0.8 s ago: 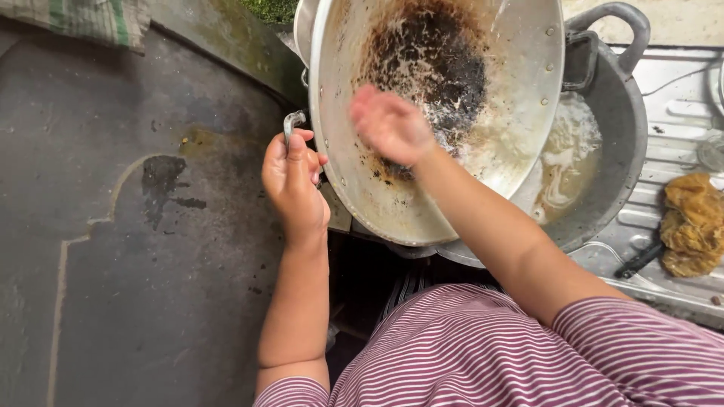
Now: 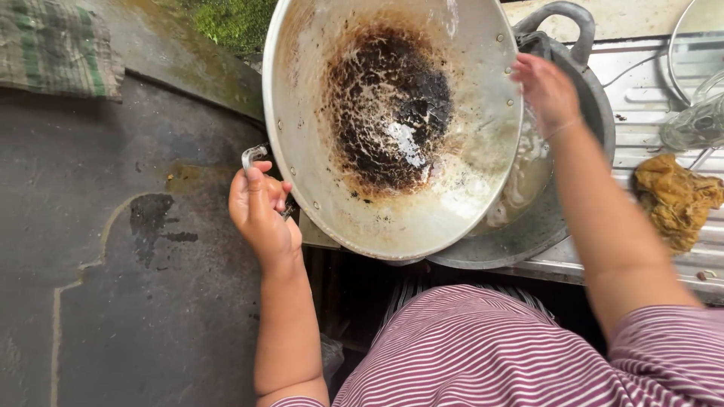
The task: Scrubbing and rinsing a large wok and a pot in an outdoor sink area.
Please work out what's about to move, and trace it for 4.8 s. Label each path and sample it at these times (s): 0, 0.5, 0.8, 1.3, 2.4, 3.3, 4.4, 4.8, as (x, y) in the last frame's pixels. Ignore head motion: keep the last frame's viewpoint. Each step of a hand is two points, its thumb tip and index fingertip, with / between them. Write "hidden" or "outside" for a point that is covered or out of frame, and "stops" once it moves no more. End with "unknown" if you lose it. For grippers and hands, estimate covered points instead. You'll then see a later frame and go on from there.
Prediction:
large metal wok with burnt center: (391, 109) (408, 101) (398, 106) (385, 103) (379, 121) (386, 133) (397, 115) (410, 123)
left hand: (250, 172)/(269, 171) (273, 183)/(290, 180) (269, 183)/(286, 181) (240, 178)/(276, 166) (233, 146)/(256, 139) (252, 149)/(264, 144) (243, 169)/(258, 158) (260, 176)/(276, 167)
right hand: (534, 66)/(519, 59) (334, 100)/(308, 108) outside/(407, 8) (392, 152)/(374, 143) (441, 104)/(430, 106) (301, 183)/(282, 213) (515, 62)/(506, 62) (524, 73)/(515, 70)

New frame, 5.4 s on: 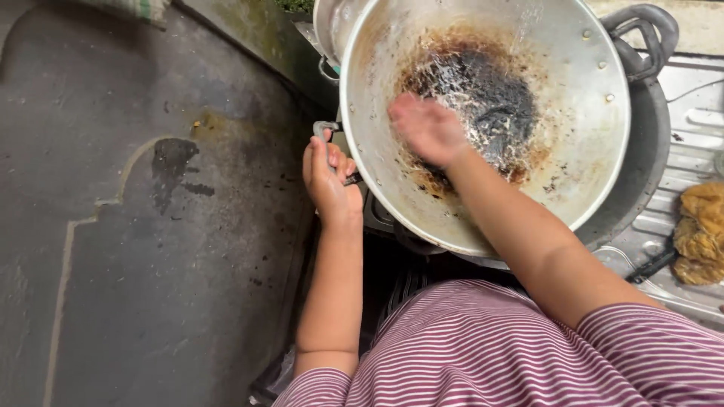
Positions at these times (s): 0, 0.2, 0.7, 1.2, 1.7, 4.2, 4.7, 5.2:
large metal wok with burnt center: (481, 111) (479, 104) (472, 110) (479, 110) (469, 94) outside outside (699, 65)
left hand: (314, 137)/(329, 130) (317, 135)/(330, 128) (313, 126)/(329, 119) (322, 140)/(338, 132) (333, 144)/(345, 137) (530, 56)/(531, 59) outside/(541, 2) outside
right hand: (419, 101)/(400, 95) (370, 129)/(344, 143) (565, 188)/(582, 202) (487, 94)/(475, 88) unknown

